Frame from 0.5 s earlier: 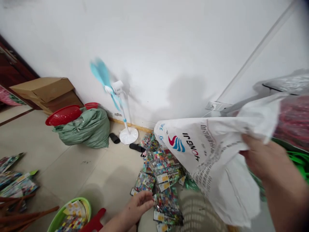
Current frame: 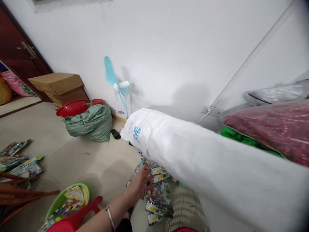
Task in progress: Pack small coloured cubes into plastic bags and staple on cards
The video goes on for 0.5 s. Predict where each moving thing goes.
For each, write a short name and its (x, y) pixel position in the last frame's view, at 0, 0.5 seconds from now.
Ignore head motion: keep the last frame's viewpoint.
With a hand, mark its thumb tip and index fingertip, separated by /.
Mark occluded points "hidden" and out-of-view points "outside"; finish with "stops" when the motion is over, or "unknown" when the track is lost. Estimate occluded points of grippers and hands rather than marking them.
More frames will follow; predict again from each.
large white woven sack: (176, 157) (117, 194)
left hand: (141, 168)/(146, 164) (80, 196)/(95, 189)

